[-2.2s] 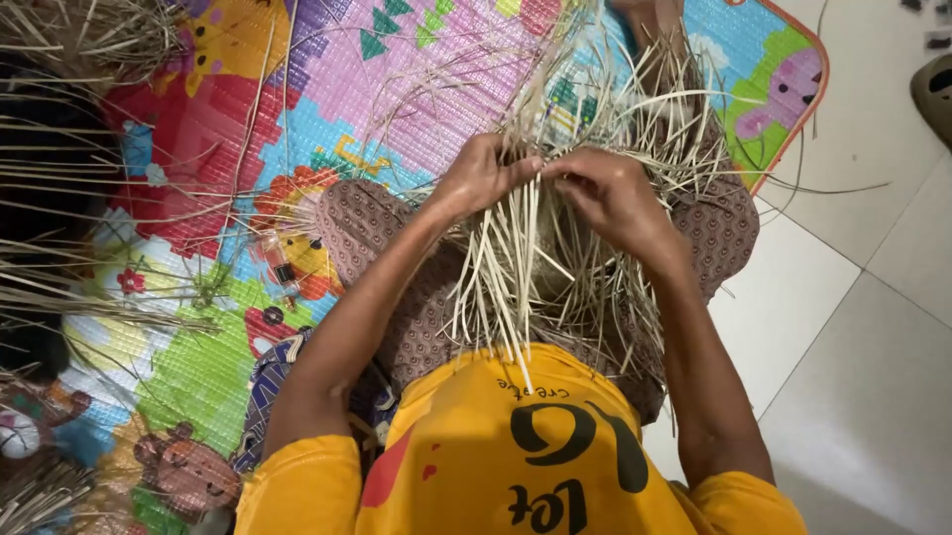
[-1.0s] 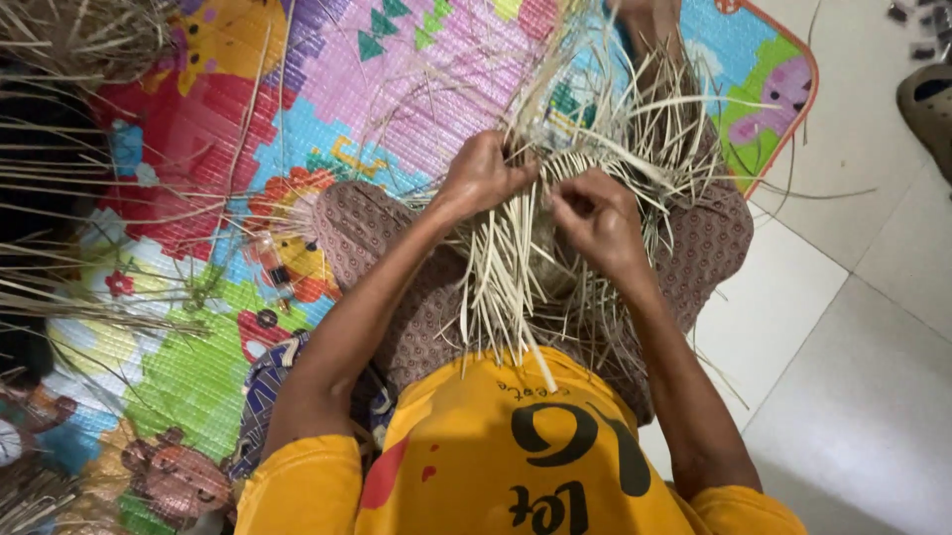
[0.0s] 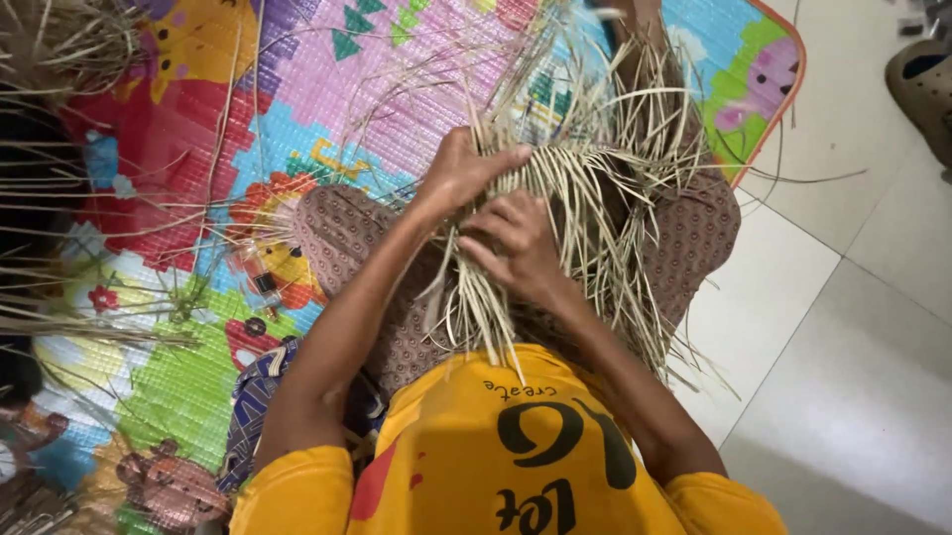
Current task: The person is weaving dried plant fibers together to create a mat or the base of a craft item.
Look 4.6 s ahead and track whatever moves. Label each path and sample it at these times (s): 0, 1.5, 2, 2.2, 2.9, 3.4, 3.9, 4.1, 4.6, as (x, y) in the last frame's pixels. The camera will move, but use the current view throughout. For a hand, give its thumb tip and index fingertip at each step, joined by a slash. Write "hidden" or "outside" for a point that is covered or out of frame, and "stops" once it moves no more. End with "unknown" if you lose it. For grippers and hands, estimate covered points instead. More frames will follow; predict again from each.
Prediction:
partly woven straw basket: (558, 226) (584, 201) (555, 216) (544, 211) (516, 200) (534, 184) (509, 197) stops
left hand: (514, 158)/(497, 163) (524, 143)/(492, 166) (516, 169)/(480, 166) (504, 165)/(481, 172) (444, 122)/(474, 115) (435, 165)/(450, 157) (370, 183)/(361, 158) (273, 276)/(294, 267) (332, 502)/(337, 498)
right hand: (460, 237)/(466, 226) (647, 147)/(624, 126) (548, 311)/(547, 236) (610, 255)/(611, 234) (460, 250)/(458, 246) (462, 256)/(447, 243) (663, 199)/(658, 180) (709, 118)/(712, 108) (712, 98)/(715, 99)

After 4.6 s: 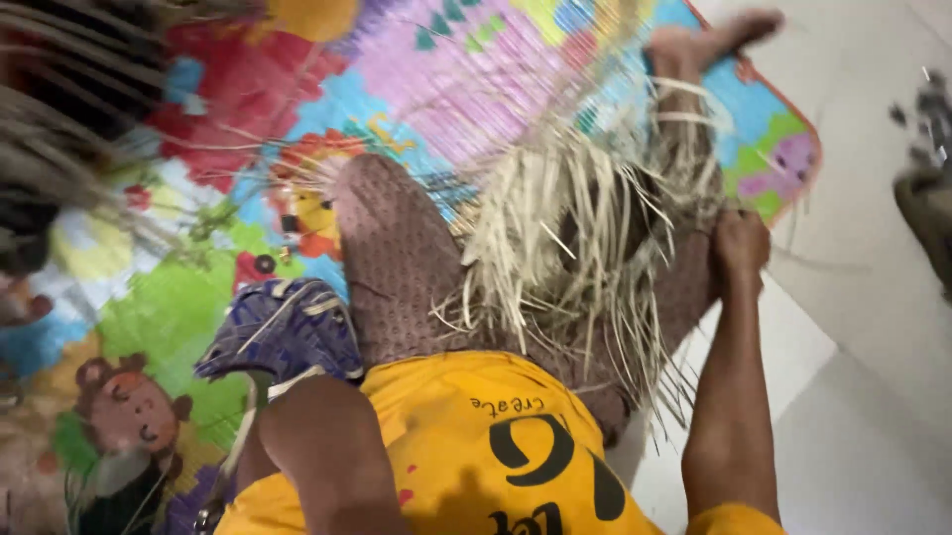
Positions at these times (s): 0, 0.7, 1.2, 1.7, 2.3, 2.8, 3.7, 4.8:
partly woven straw basket: (573, 215) (573, 215) (578, 277) (571, 287) (579, 282) (573, 301) (559, 293) (554, 310)
left hand: (328, 473)/(335, 470) (327, 232)/(327, 224) (505, 237)/(514, 225) (511, 228)/(510, 227) (537, 245)/(555, 239) (548, 242)/(558, 222) (398, 259)/(393, 252) (551, 229)/(529, 243)
right hand: (731, 215)/(732, 217) (775, 231)/(803, 215) (639, 302)/(671, 308) (609, 318)/(643, 306) (615, 294)/(665, 258) (609, 307)/(664, 287) (604, 322)/(657, 297) (643, 333)/(712, 322)

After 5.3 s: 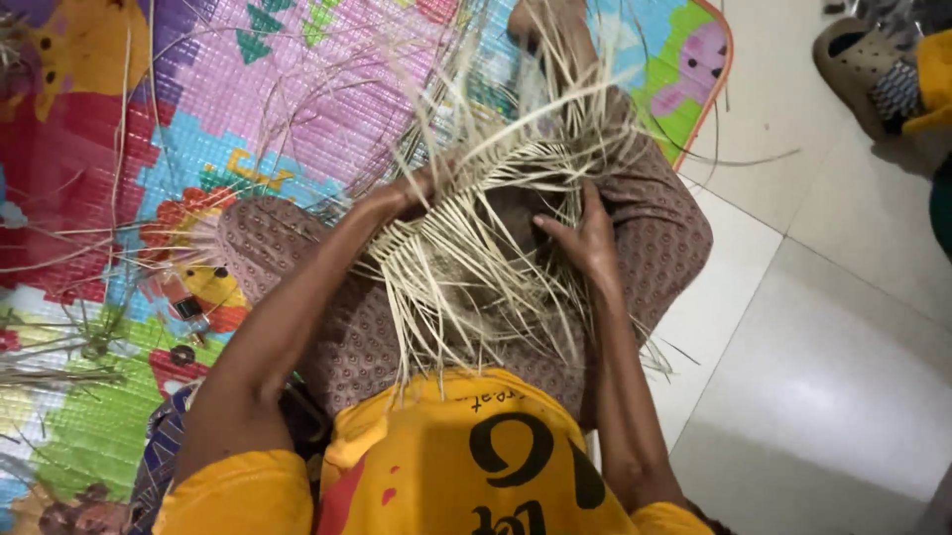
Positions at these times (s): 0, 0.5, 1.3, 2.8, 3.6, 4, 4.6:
partly woven straw basket: (483, 230) (544, 221) (546, 198) (523, 201) (487, 241) stops
left hand: (467, 171)/(471, 184) (456, 168)/(459, 161) (466, 163)/(470, 172) (461, 164)/(475, 156) (436, 143)/(429, 124) (419, 116)/(419, 117) (392, 82)/(392, 80)
right hand: (533, 221)/(580, 178) (522, 226)/(572, 185) (553, 232)/(588, 214) (606, 129)/(603, 122) (666, 135)/(667, 133) (669, 137)/(665, 138) (671, 126)/(666, 134)

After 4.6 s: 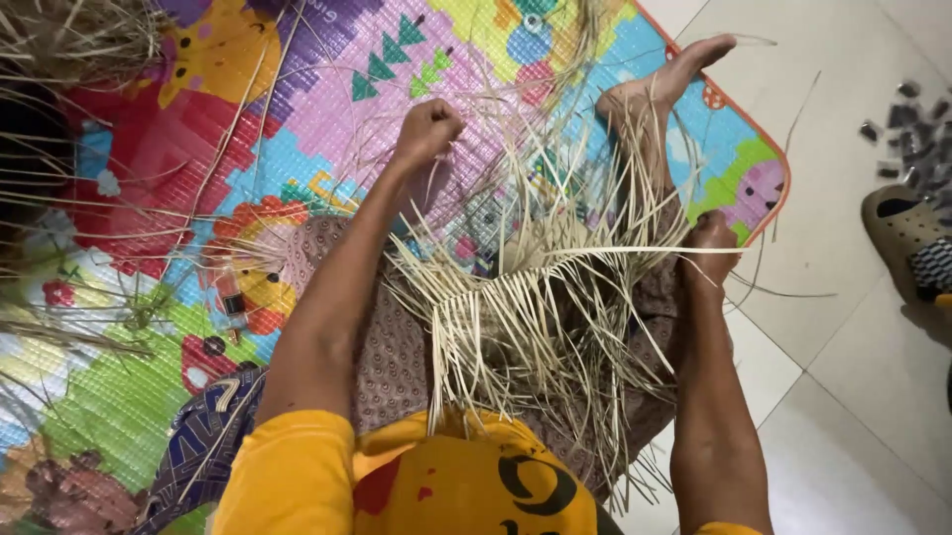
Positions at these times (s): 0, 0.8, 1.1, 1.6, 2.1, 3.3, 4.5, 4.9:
long dried fiber strip: (473, 101) (545, 73) (576, 101) (554, 69) (675, 140) (638, 311) (563, 332) (586, 338)
left hand: (463, 127)/(463, 125) (522, 84)/(520, 81) (572, 87)/(574, 98) (561, 28)/(568, 35) (595, 74)/(588, 79) (633, 314)/(613, 310) (163, 317)/(167, 306) (281, 273)/(270, 260)
right hand: (706, 222)/(700, 228) (656, 163)/(654, 166) (545, 137)/(540, 129) (656, 461)/(672, 498) outside (648, 322)/(647, 312) (942, 378)/(939, 379) outside

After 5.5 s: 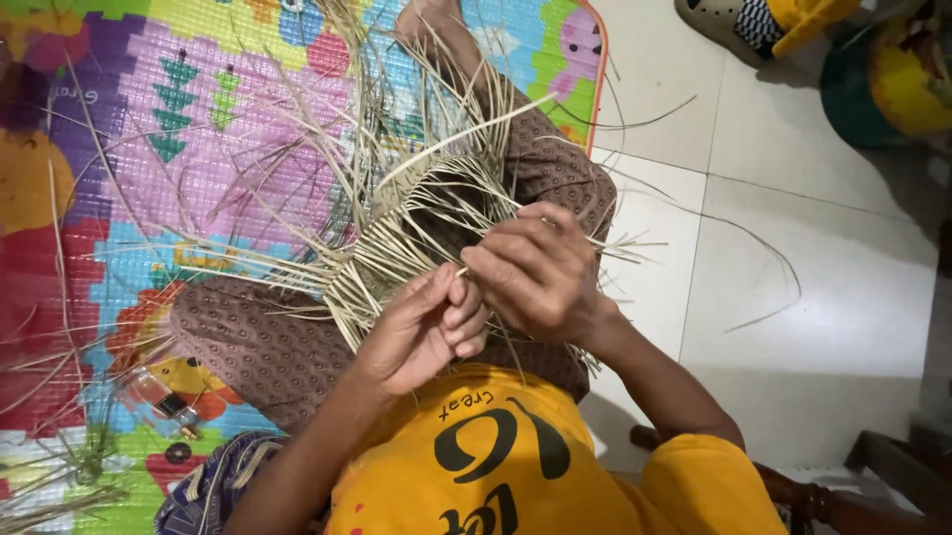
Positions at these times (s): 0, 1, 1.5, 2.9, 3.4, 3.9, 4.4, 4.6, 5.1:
long dried fiber strip: (464, 270) (521, 239) (553, 268) (517, 265) (505, 295) (431, 295) (485, 230) (460, 231) (400, 231)
left hand: (444, 268)/(459, 296) (297, 324)/(304, 335) (512, 332)/(517, 325) (478, 319)/(479, 316) (442, 349)/(442, 353) (389, 300)/(384, 296) (411, 296)/(418, 286) (468, 254)/(448, 266) (220, 230)/(222, 240)
right hand: (479, 265)/(469, 254) (730, 167)/(739, 154) (595, 231)/(560, 219) (526, 287)/(538, 305) (579, 264)/(581, 267) (426, 352)/(436, 290) (553, 267)/(546, 254) (473, 277)/(473, 256) (578, 237)/(576, 250)

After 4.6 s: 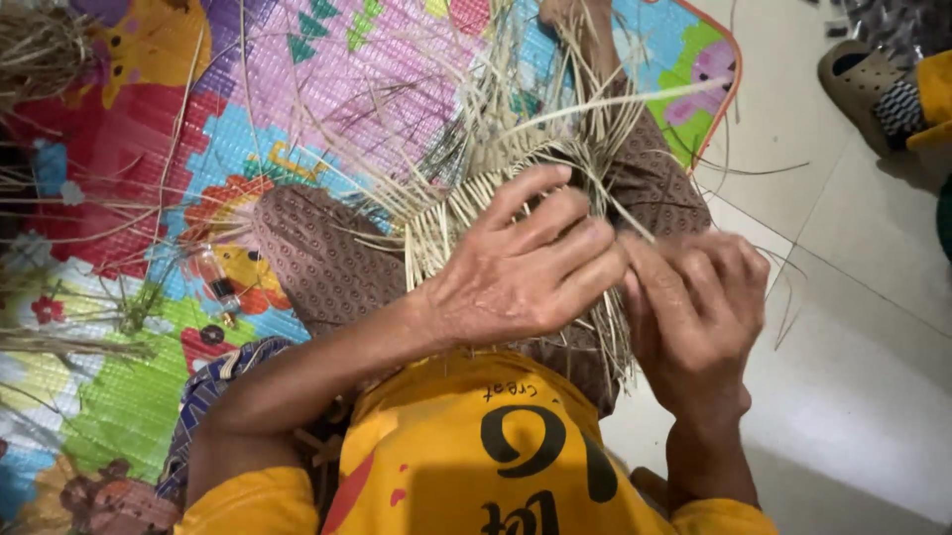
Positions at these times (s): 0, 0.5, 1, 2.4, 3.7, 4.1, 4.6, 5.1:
partly woven straw basket: (513, 208) (513, 208) (513, 208) (495, 241) stops
long dried fiber strip: (625, 220) (538, 198) (523, 205) (479, 193) (468, 208) (439, 221) (414, 227) (389, 228)
left hand: (622, 244)/(597, 250) (379, 136)/(378, 147) (444, 206)/(440, 205) (422, 178)/(429, 188) (420, 202)/(405, 202) (388, 253)/(379, 213) (372, 254)/(383, 242) (309, 268)/(323, 258)
right hand: (620, 269)/(628, 249) (698, 265)/(691, 276) (595, 209)/(603, 174) (507, 201)/(504, 202) (500, 207)/(497, 206) (489, 215)/(482, 209) (456, 226)/(447, 220) (514, 206)/(511, 199)

